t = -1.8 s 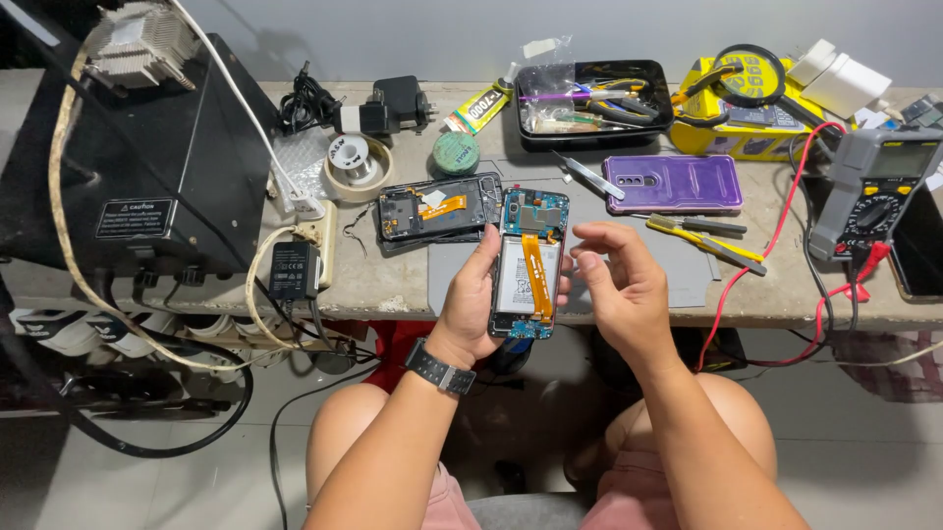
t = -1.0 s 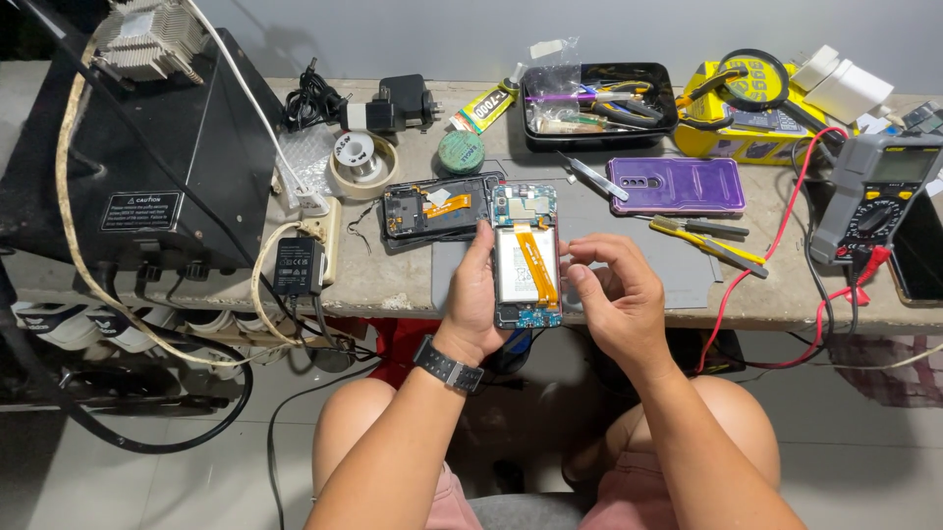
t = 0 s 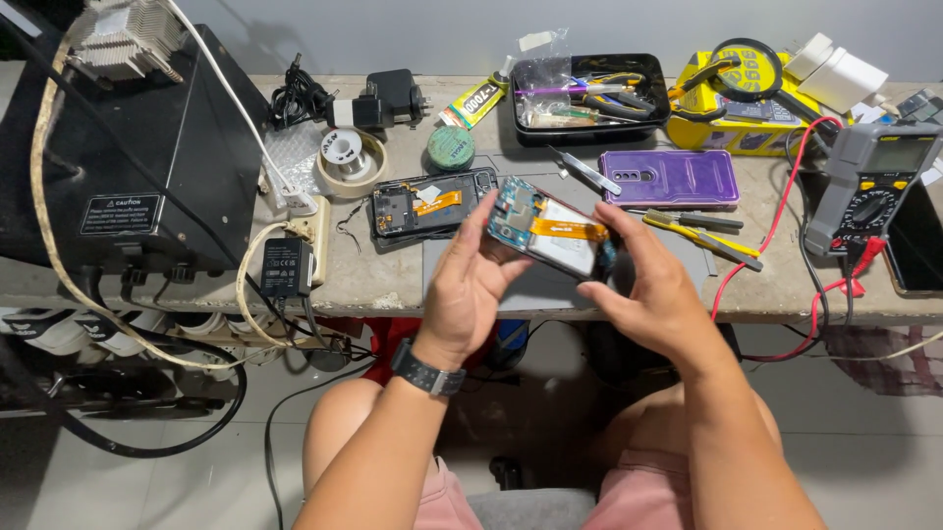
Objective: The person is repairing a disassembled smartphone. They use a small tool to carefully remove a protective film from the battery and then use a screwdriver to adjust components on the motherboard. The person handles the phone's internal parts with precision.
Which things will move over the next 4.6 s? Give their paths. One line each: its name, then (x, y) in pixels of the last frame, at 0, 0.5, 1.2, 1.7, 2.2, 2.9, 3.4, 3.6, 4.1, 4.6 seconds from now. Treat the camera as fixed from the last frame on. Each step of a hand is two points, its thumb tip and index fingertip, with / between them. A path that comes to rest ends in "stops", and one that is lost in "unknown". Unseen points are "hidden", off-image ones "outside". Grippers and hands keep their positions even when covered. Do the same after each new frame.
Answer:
opened smartphone with exposed battery and board: (553, 234) (552, 265) (515, 271) (510, 275) (526, 274) (539, 274) stops
small whitish adhesive film: (429, 193) (429, 193) (429, 193) (429, 193) (429, 193) (429, 193) (460, 198) stops
left hand: (472, 221)/(496, 189) (493, 285)/(482, 228) (479, 305)/(461, 239) (488, 302)/(476, 245) (445, 241)/(451, 230) (425, 220)/(429, 216) (444, 222)/(440, 214) (447, 222)/(441, 215) (447, 223)/(442, 214) (451, 227)/(458, 213)
right hand: (584, 288)/(599, 202) (603, 295)/(586, 231) (582, 294)/(564, 238) (584, 291)/(568, 237) (586, 243)/(580, 225) (538, 232)/(522, 229) (483, 193)/(476, 188) (476, 197)/(469, 192) (476, 193)/(474, 196) (479, 195)/(476, 195)

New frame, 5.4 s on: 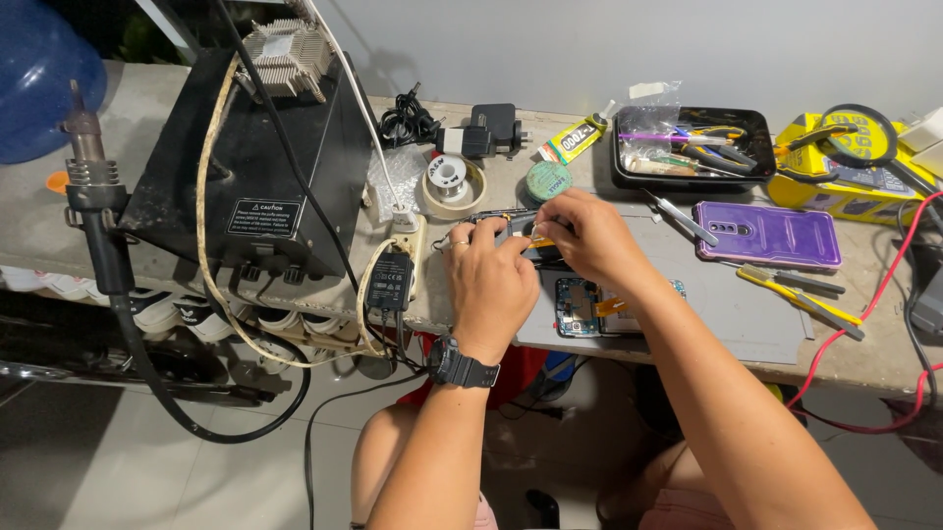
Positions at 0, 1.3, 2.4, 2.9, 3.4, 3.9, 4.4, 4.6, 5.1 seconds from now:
small whitish adhesive film: (530, 228) (662, 230) (681, 242) (671, 250) (674, 253) (641, 267) (641, 263) (644, 264) (653, 260)
left hand: (511, 261)/(525, 247) (512, 255)/(517, 233) (593, 248)/(603, 243) (603, 237)/(604, 235) (624, 242)/(630, 254) (604, 267)/(603, 250) (601, 263)/(605, 248) (605, 262)/(603, 250) (612, 257)/(602, 244)
right hand: (540, 224)/(541, 221) (654, 230)/(649, 223) (666, 233)/(665, 231) (652, 249)/(648, 243) (653, 254)/(647, 250) (628, 268)/(623, 261) (625, 263)/(628, 246) (625, 257)/(635, 239) (631, 257)/(643, 232)

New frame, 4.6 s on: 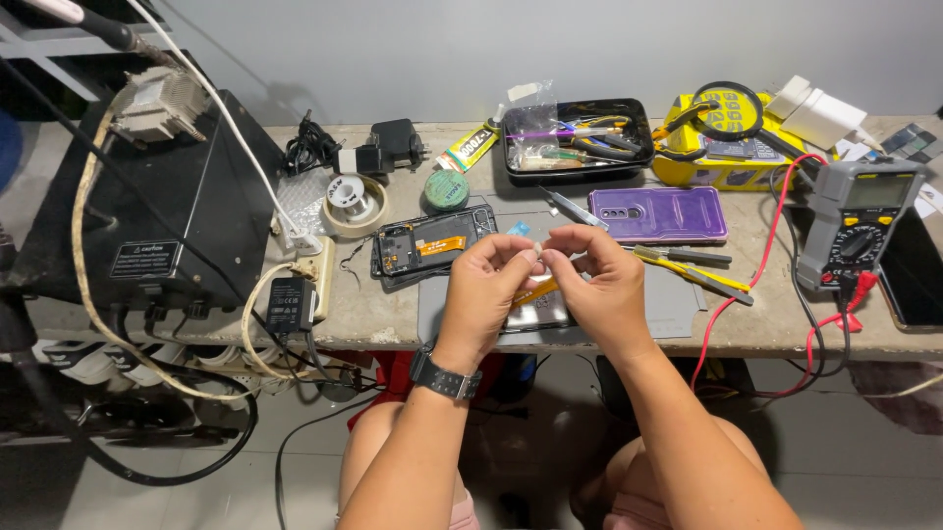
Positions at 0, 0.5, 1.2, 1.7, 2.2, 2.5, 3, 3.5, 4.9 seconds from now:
small whitish adhesive film: (538, 252) (544, 249) (541, 247) (548, 251) (538, 243) (539, 245) (554, 245) (561, 246) (635, 273)
left hand: (535, 255)/(534, 244) (540, 249)/(531, 239) (539, 245)/(533, 236) (543, 255)/(544, 237) (533, 247)/(532, 233) (529, 247)/(536, 233) (544, 248)/(546, 234) (553, 250)/(553, 244) (536, 239)/(544, 242)
right hand: (550, 248)/(556, 230) (557, 247)/(563, 222) (552, 248)/(564, 224) (555, 252)/(564, 225) (571, 247)/(560, 240) (577, 244)/(562, 236) (559, 249)/(557, 232) (565, 245)/(571, 221) (641, 277)/(635, 271)

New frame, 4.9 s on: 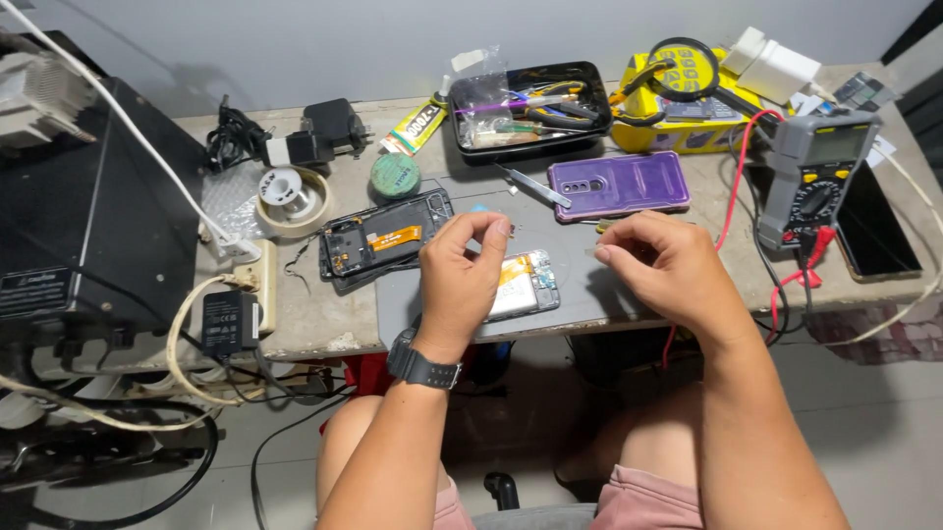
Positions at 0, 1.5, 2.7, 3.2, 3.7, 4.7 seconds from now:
left hand: (497, 218)/(506, 221) (523, 234)/(528, 232) (524, 252)/(529, 256) (519, 249)/(527, 257) (518, 245)/(524, 257) (528, 246)/(533, 256)
right hand: (608, 248)/(601, 242) (545, 248)/(534, 240) (549, 254)/(538, 248) (549, 255)/(538, 252) (546, 258)/(534, 258) (551, 257)/(543, 250)

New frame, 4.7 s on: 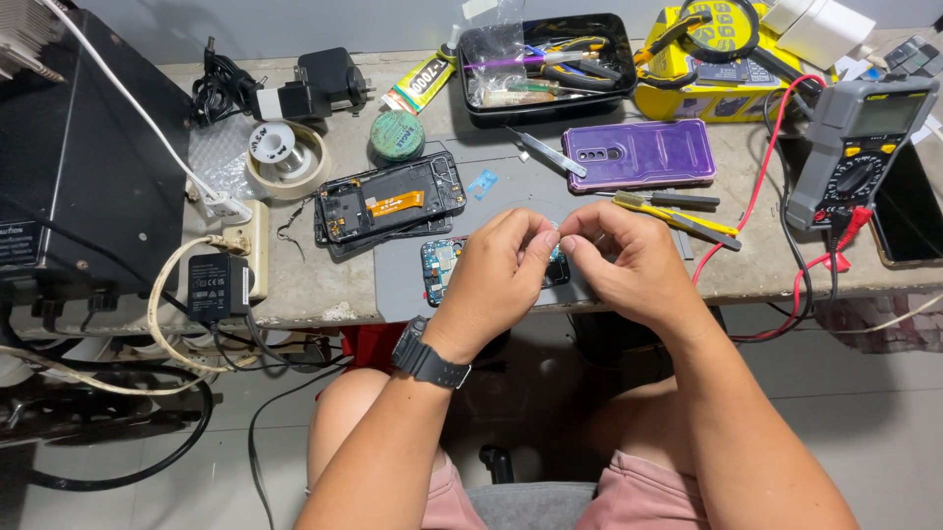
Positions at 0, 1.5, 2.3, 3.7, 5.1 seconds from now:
left hand: (547, 230)/(551, 241) (535, 299)/(539, 253) (534, 295)/(540, 246) (533, 291)/(533, 248) (539, 300)/(555, 264)
right hand: (570, 242)/(562, 234) (568, 242)/(571, 250) (586, 243)/(588, 243) (590, 267)/(568, 262) (605, 257)/(584, 255)

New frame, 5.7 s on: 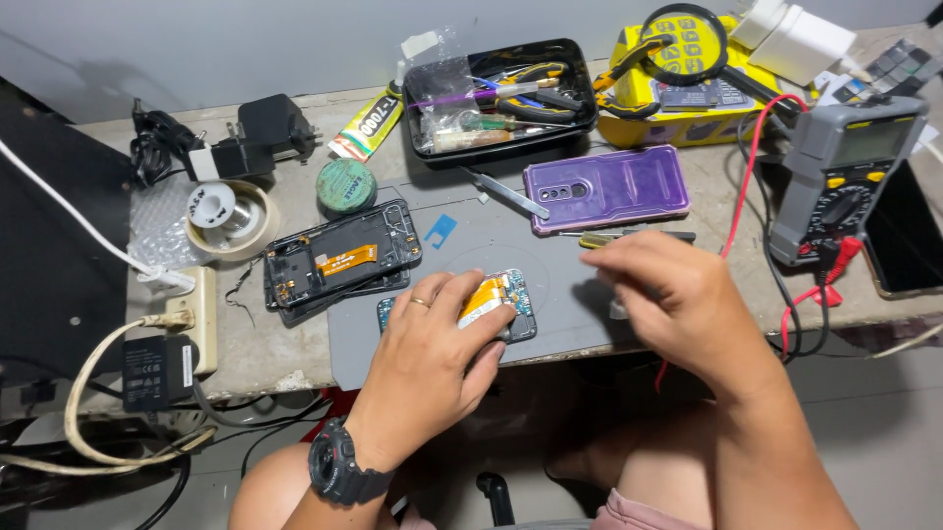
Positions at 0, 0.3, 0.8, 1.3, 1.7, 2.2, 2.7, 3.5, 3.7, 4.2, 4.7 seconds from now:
opened smartphone with exposed battery and board: (458, 314) (460, 311) (468, 314) (470, 313) (459, 321) (434, 334) (418, 343) stops
black-handled precision screwdriver: (648, 234) (648, 234) (634, 231) (642, 226) (640, 227) (542, 215) (547, 213) (573, 211) (585, 212) (552, 235) (546, 237)
left hand: (495, 346)/(505, 314) (493, 339)/(502, 315) (499, 337)/(505, 310) (498, 337)/(508, 307) (502, 338)/(506, 313) (506, 337)/(512, 309) (503, 341)/(513, 312) (502, 339)/(511, 311) (492, 327)/(494, 299) (471, 271)/(456, 252) (459, 271)/(458, 264)
right hand: (621, 279)/(588, 261) (667, 248)/(636, 232) (672, 241)/(666, 233) (664, 230)/(667, 214) (656, 232)/(661, 206) (540, 233)/(531, 228) (518, 227)/(520, 221) (536, 229)/(540, 220) (532, 230)/(542, 223) (506, 246)/(517, 238) (500, 249)/(509, 242)

